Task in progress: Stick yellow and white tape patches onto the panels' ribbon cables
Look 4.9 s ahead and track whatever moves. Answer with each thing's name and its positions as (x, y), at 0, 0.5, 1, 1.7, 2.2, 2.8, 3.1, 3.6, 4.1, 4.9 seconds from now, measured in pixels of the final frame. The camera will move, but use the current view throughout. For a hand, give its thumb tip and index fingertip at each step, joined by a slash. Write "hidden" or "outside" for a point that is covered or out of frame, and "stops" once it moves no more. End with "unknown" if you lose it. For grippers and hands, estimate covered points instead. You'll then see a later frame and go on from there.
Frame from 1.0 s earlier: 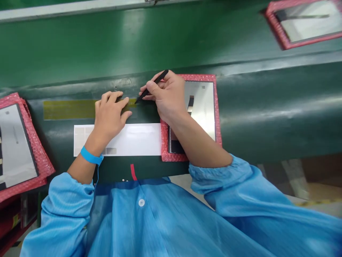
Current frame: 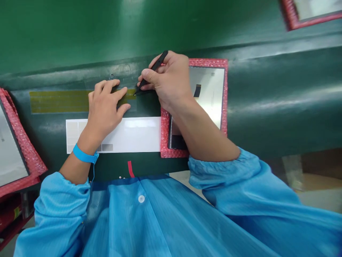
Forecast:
black tweezers: (152, 71) (191, 65) (242, 112) (236, 111) (234, 112) (235, 113) (236, 112) (236, 113) (245, 113) (248, 113)
yellow tape patch: (131, 94) (158, 94) (205, 132) (198, 132) (196, 132) (196, 132) (192, 133) (191, 132) (189, 137) (189, 137)
left hand: (126, 106)/(128, 93) (125, 101)/(127, 87) (180, 140)/(185, 131) (179, 144)/(189, 134) (181, 145)/(191, 133) (186, 146)/(194, 138) (185, 147)/(196, 137) (186, 148)/(193, 137) (198, 151)/(200, 134) (160, 143)/(158, 130)
right hand: (134, 69)/(150, 67) (177, 56)/(190, 60) (233, 103)/(236, 110) (218, 110)/(240, 113) (220, 109)/(237, 111) (222, 110)/(242, 113) (220, 110)/(240, 113) (218, 109)/(243, 114) (234, 108)/(257, 115) (232, 110)/(243, 113)

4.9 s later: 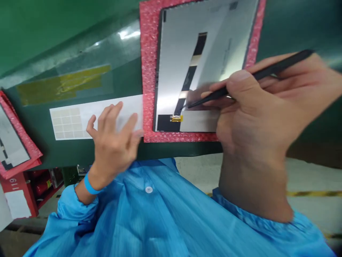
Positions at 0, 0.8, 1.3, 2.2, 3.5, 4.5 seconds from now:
black tweezers: (248, 79) (99, 117) (97, 120) (241, 71) (233, 80) (236, 79)
white tape patch: (86, 129) (86, 129) (93, 137) (184, 111) (181, 116) (182, 117)
left hand: (134, 130)/(134, 115) (85, 135)/(88, 119) (86, 135)/(89, 119) (127, 130)/(133, 119) (164, 129)/(168, 115) (167, 131)/(178, 117)
right hand: (224, 77)/(241, 80) (88, 119)/(101, 116) (84, 122)/(99, 117) (210, 69)/(239, 69) (203, 79)/(222, 88) (202, 78)/(223, 88)

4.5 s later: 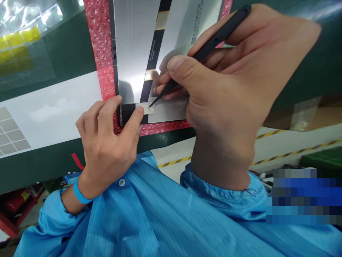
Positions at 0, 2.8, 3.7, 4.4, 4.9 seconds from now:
display panel on pink bubble wrap: (158, 49) (158, 49) (158, 49) (153, 44) outside
black tweezers: (201, 55) hidden (214, 100) (208, 85) (180, 99)
left hand: (134, 128)/(142, 110) (141, 132)/(145, 102) (131, 132)/(135, 105) (146, 64)/(146, 63) outside

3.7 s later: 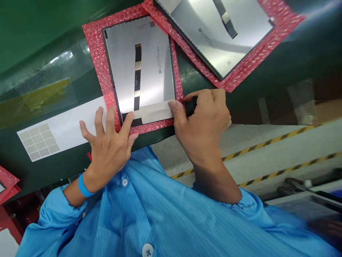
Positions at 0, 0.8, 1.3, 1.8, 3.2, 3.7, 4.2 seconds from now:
display panel on pink bubble wrap: (139, 70) (137, 78) outside outside outside stops
black tweezers: (190, 106) (183, 96) (157, 107) (116, 125) (64, 80) stops
left hand: (132, 134)/(132, 114) (133, 90)/(134, 89) outside outside (68, 115)/(71, 108) (69, 114)/(72, 109) (68, 114)/(69, 105)
right hand: (172, 103)/(182, 103) (159, 101)/(167, 97) unknown

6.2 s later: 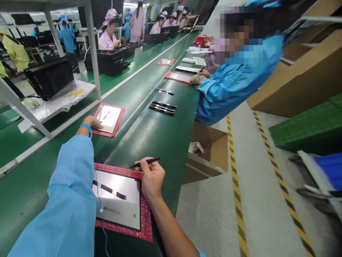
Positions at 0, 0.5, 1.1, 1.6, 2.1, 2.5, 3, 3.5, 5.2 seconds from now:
display panel on pink bubble wrap: hidden (98, 110) outside outside stops
black tweezers: (144, 163) (145, 157) (168, 187) outside outside outside outside outside outside
yellow tape patch: (126, 167) (135, 173) (146, 182) outside outside outside outside outside outside
right hand: (142, 158)/(142, 162) (144, 149)/(142, 150) (161, 178)/(162, 189) outside outside outside outside outside outside

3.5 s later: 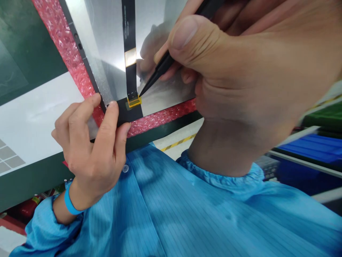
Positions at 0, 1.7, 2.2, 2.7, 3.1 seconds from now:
black tweezers: (182, 43) (189, 42) (194, 40) (208, 36) (249, 11)
left hand: (124, 128)/(121, 106) (125, 128)/(140, 105) (128, 128)/(143, 101) (137, 138)/(138, 106) (144, 134)/(140, 100)
right hand: (156, 24)/(167, 58) (173, 6)/(186, 30) outside (205, 0)/(207, 20) (197, 3)/(207, 21)

